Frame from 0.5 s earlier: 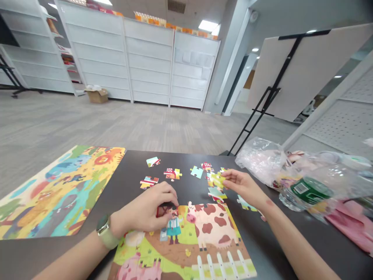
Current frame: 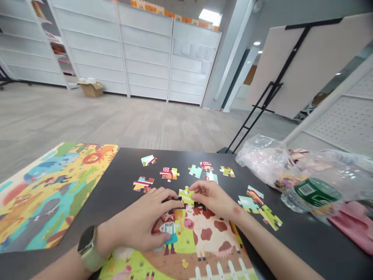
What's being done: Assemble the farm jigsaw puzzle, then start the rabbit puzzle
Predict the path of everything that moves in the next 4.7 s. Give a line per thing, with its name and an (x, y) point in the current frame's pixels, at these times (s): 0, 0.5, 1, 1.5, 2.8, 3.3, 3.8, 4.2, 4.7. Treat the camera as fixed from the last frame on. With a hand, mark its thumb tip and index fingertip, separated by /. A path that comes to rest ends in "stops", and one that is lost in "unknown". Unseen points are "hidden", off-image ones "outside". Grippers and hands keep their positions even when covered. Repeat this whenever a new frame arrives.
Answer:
green puzzle piece with small fence: (186, 195) (188, 194) (201, 204) stops
sky puzzle piece with roof edge: (218, 194) (218, 194) (218, 194) (214, 193) (193, 191) (211, 191) stops
green meadow puzzle piece: (270, 217) (270, 217) (270, 217) (270, 217) (270, 217) (270, 217) (270, 217) (270, 217) (261, 200)
left hand: (164, 234)/(187, 208) (165, 233)/(184, 215) (176, 249)/(185, 216) (155, 247)/(173, 216) (151, 205)/(156, 177) (148, 188)/(150, 175) (162, 246)/(172, 225) outside/(188, 257) outside/(183, 240)
right hand: (190, 197)/(190, 193) (194, 198)/(189, 196) (227, 178)/(215, 176) (219, 200)/(216, 190) (199, 188)/(197, 186) (221, 184)/(215, 184) (258, 173)/(248, 167) (280, 226)/(275, 216) (259, 204)/(261, 201)

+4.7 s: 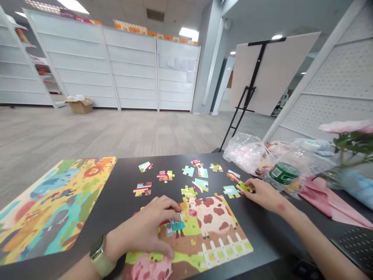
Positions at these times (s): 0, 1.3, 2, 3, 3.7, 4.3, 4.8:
puzzle piece with barn window and hay: (166, 176) (166, 175) (172, 200) (173, 200) (173, 199) (171, 196) (171, 196)
left hand: (176, 263)/(181, 227) (162, 183)/(166, 172) (171, 205)/(175, 201) (178, 206)/(180, 207) (172, 204)/(179, 206) (135, 195)/(143, 180) (141, 194)/(144, 186)
right hand: (244, 191)/(245, 189) (212, 171)/(206, 168) (212, 172)/(207, 168) (211, 172)/(206, 169) (189, 203)/(182, 205) (190, 202)/(182, 202) (190, 201)/(182, 202)

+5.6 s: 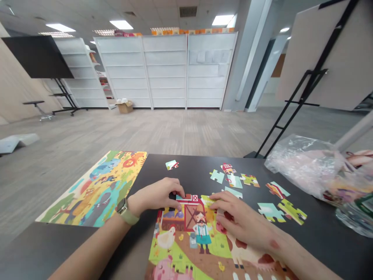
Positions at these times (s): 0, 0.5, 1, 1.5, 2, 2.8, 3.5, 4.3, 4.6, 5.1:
red barn window puzzle piece: (228, 169) (228, 169) (228, 169) (228, 169) (237, 173) (172, 198) (168, 197) stops
left hand: (182, 208)/(185, 201) (183, 204)/(183, 198) (182, 202)/(179, 204) (182, 204)/(179, 204) (182, 189)/(176, 194) (173, 205)/(182, 200) (165, 203)/(175, 193) (166, 205)/(174, 185) (167, 188)/(171, 180) (201, 258)/(211, 215)
right hand: (219, 214)/(209, 212) (218, 214)/(210, 212) (219, 218)/(210, 213) (238, 179)/(230, 172) (244, 180)/(240, 178) (216, 212)/(212, 212) (220, 213)/(211, 211) (223, 203)/(215, 202) (246, 186)/(233, 182) (234, 204)/(226, 193)

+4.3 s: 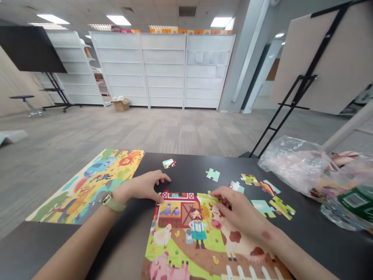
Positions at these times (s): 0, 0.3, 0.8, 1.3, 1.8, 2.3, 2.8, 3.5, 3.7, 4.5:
red barn window puzzle piece: (165, 196) (163, 195) (163, 195) (153, 192) (152, 194) stops
sky puzzle piece with roof edge: (227, 193) (227, 193) (230, 195) (242, 191) stops
sky and grass puzzle piece: (263, 208) (263, 208) (263, 208) (263, 208) (263, 208) (260, 209) (219, 206) (238, 201) stops
green meadow puzzle piece: (282, 207) (282, 207) (282, 207) (282, 207) (282, 207) (282, 207) (282, 207) (282, 208) (282, 208) (229, 208)
partly assembled farm puzzle: (208, 243) (208, 243) (208, 243) (190, 239) (190, 246) stops
left hand: (162, 202)/(170, 183) (163, 186)/(168, 179) (196, 252)/(207, 211) (189, 223)/(188, 211) (186, 237)/(186, 214) (186, 237)/(188, 214) (190, 243)/(189, 219) (181, 238)/(187, 216) (182, 239)/(189, 215) (184, 242)/(191, 215)
right hand: (218, 200)/(210, 199) (240, 184)/(228, 180) (229, 201)/(221, 191) (250, 174)/(238, 170) (256, 184)/(243, 178) (264, 217)/(256, 203) (214, 204)/(209, 199) (251, 185)/(240, 184) (283, 209)/(267, 196) (229, 205)/(227, 198)

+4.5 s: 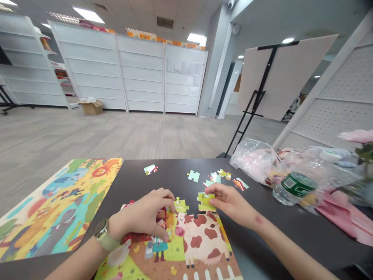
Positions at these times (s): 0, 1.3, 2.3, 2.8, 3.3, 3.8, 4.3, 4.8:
green meadow puzzle piece: (206, 202) (192, 198) stops
green sheep puzzle piece: (224, 174) (224, 174) (224, 174) (226, 172) (192, 186) (196, 198) (196, 197) (209, 196)
left hand: (168, 244)/(174, 217) (158, 241)/(172, 215) (175, 257)/(188, 215) (175, 256)/(189, 214) (176, 258)/(188, 214) (172, 259)/(187, 214) (174, 258)/(185, 215) (189, 238)/(191, 210)
right hand: (207, 201)/(205, 195) (226, 179)/(213, 174) (229, 174)/(221, 166) (224, 176)/(226, 174) (194, 195)/(193, 187) (202, 210)/(197, 205) (199, 210)/(196, 205) (221, 185)/(209, 181)

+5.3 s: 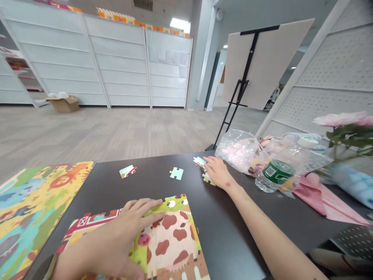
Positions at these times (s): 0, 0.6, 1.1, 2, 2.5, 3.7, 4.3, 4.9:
sky puzzle piece with tractor: (200, 162) (190, 181) (184, 190) stops
plain pale blue puzzle piece: (177, 173) (177, 173) (177, 173) (177, 172) (184, 170) (168, 192) stops
left hand: outside/(168, 216) outside/(177, 222) outside/(175, 223) outside/(175, 222) outside/(176, 221) (169, 268)/(174, 226) (173, 235)/(178, 205) (144, 185)/(149, 174)
right hand: (206, 165)/(203, 160) (193, 175)/(190, 172) (188, 185)/(184, 185) (187, 179)/(180, 178) (190, 172)/(186, 173) (174, 196)/(171, 194) (228, 169)/(220, 166) (210, 180)/(210, 176)

